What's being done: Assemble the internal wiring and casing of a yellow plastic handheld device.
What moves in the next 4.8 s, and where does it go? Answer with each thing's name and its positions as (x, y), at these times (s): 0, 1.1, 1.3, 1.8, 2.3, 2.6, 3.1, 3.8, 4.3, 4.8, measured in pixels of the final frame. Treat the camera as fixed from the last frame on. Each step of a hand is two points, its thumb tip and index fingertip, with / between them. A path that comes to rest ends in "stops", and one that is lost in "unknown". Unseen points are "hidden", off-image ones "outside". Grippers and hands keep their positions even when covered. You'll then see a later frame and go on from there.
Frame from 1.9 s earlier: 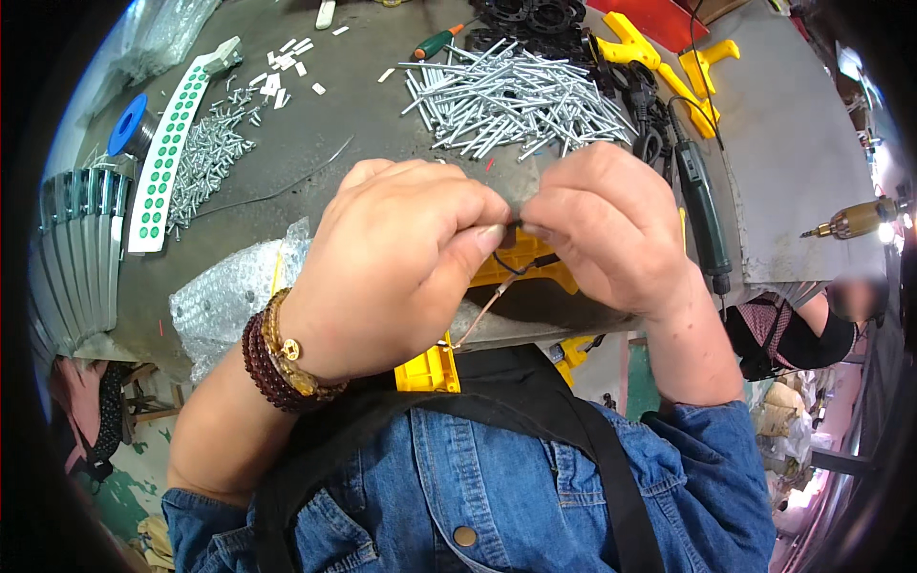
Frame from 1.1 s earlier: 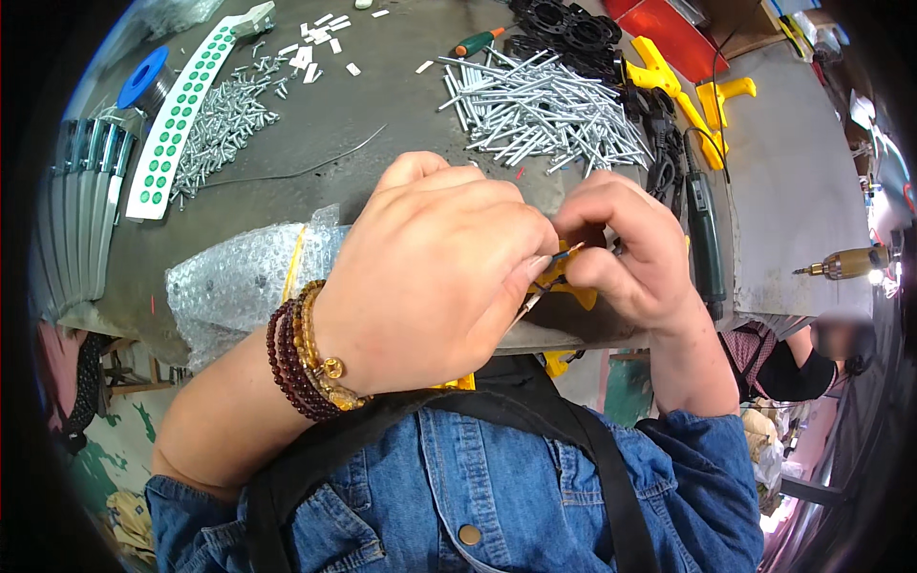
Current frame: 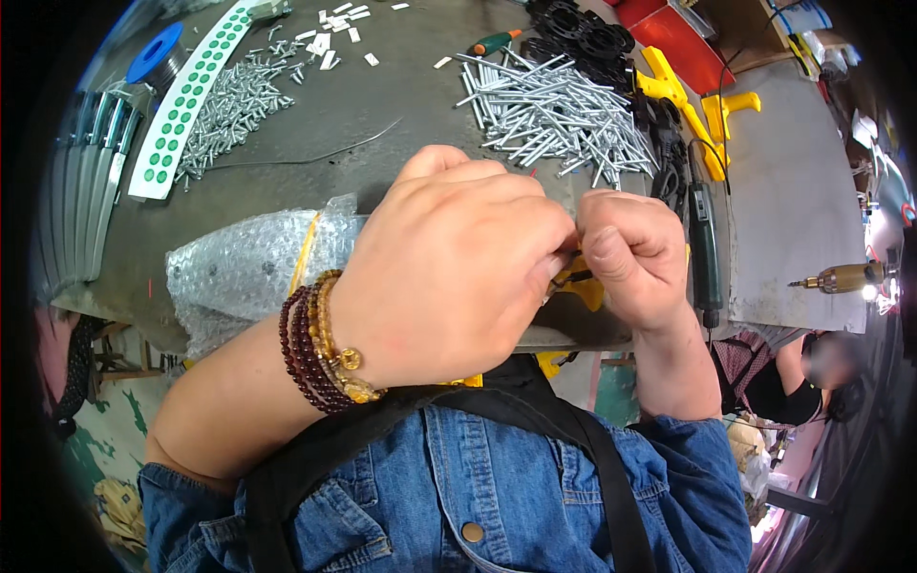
small white insulating sleeve: hidden hidden hidden hidden (570, 196) (616, 244) (583, 256) hidden hidden (565, 259)
blue and black wires with twisted copper ends: (570, 255) (585, 248) (590, 249) (572, 250) (568, 247) (578, 253) (573, 256) (572, 262) (572, 266) (578, 258)
left hand: (531, 263)/(539, 250) (534, 266)/(539, 254) (537, 271)/(545, 256) (523, 264)/(541, 247) (519, 264)/(545, 248) (516, 266)/(543, 249) (516, 270)/(539, 253) (524, 274)/(574, 206) (536, 280)/(591, 203) (538, 275)/(535, 261)
right hand: (571, 242)/(574, 259) (464, 57)/(489, 71) (361, 35)/(380, 34) (350, 50)/(379, 44) (580, 198)/(571, 179) (617, 260)/(620, 237) (598, 271)/(603, 251) (584, 280)/(580, 262) (591, 273)/(601, 256) (615, 239)/(617, 245)

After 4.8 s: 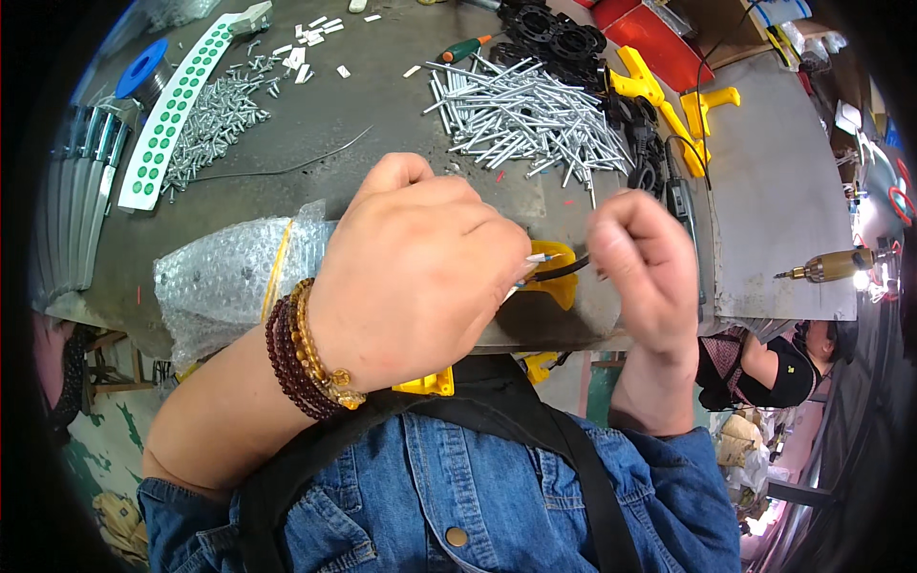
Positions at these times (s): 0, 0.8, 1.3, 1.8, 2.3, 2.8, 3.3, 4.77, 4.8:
small white insulating sleeve: (536, 258) (537, 251) (473, 279) stops
blue and black wires with twisted copper ends: (549, 256) (548, 249) (482, 293) stops
black and yellow soldering iron: hidden hidden hidden (610, 66) (519, 141) (514, 145) (523, 140) (553, 184) (553, 183)
strand of solder wire: (304, 163) (304, 163) (335, 149) (310, 249) (351, 249) (357, 259) (333, 264) (387, 293) (387, 293)
left hand: (508, 275)/(503, 260) (370, 337)/(396, 196) (333, 159)/(324, 130) (299, 234)/(290, 234) (324, 245)/(305, 245) (333, 252)/(321, 250) (311, 261)/(307, 259) (361, 288)/(368, 275) (360, 288)/(368, 275)
right hand: (586, 237)/(589, 243) (555, 248)/(570, 265) outside (722, 30)/(689, 19) (638, 39)/(601, 43) (643, 38)/(601, 41) (653, 36)/(610, 37) (712, 59)/(640, 39) (715, 61)/(644, 40)

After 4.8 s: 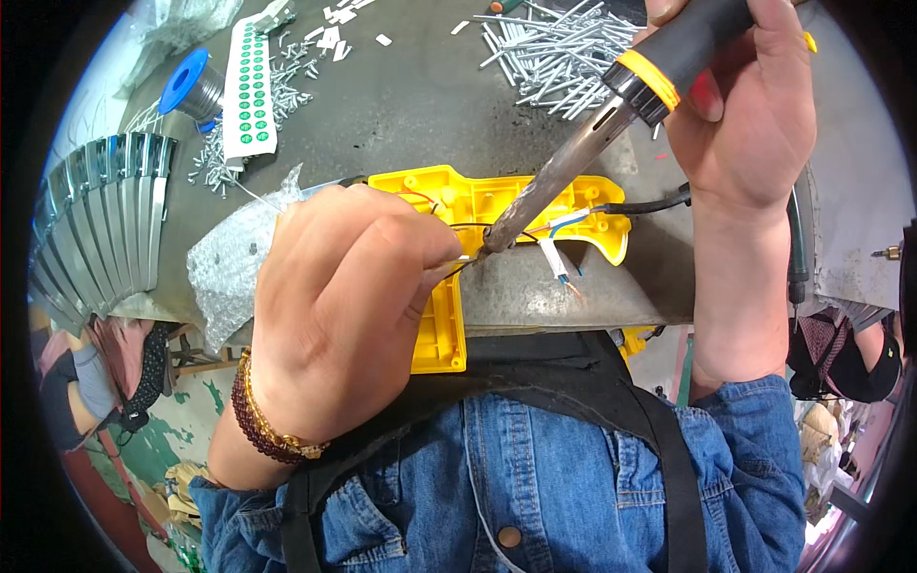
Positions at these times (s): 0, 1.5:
black and yellow soldering iron: (623, 107) (720, 124)
strand of solder wire: (457, 268) (570, 299)
left hand: (422, 265)/(425, 252) (486, 296)/(529, 294)

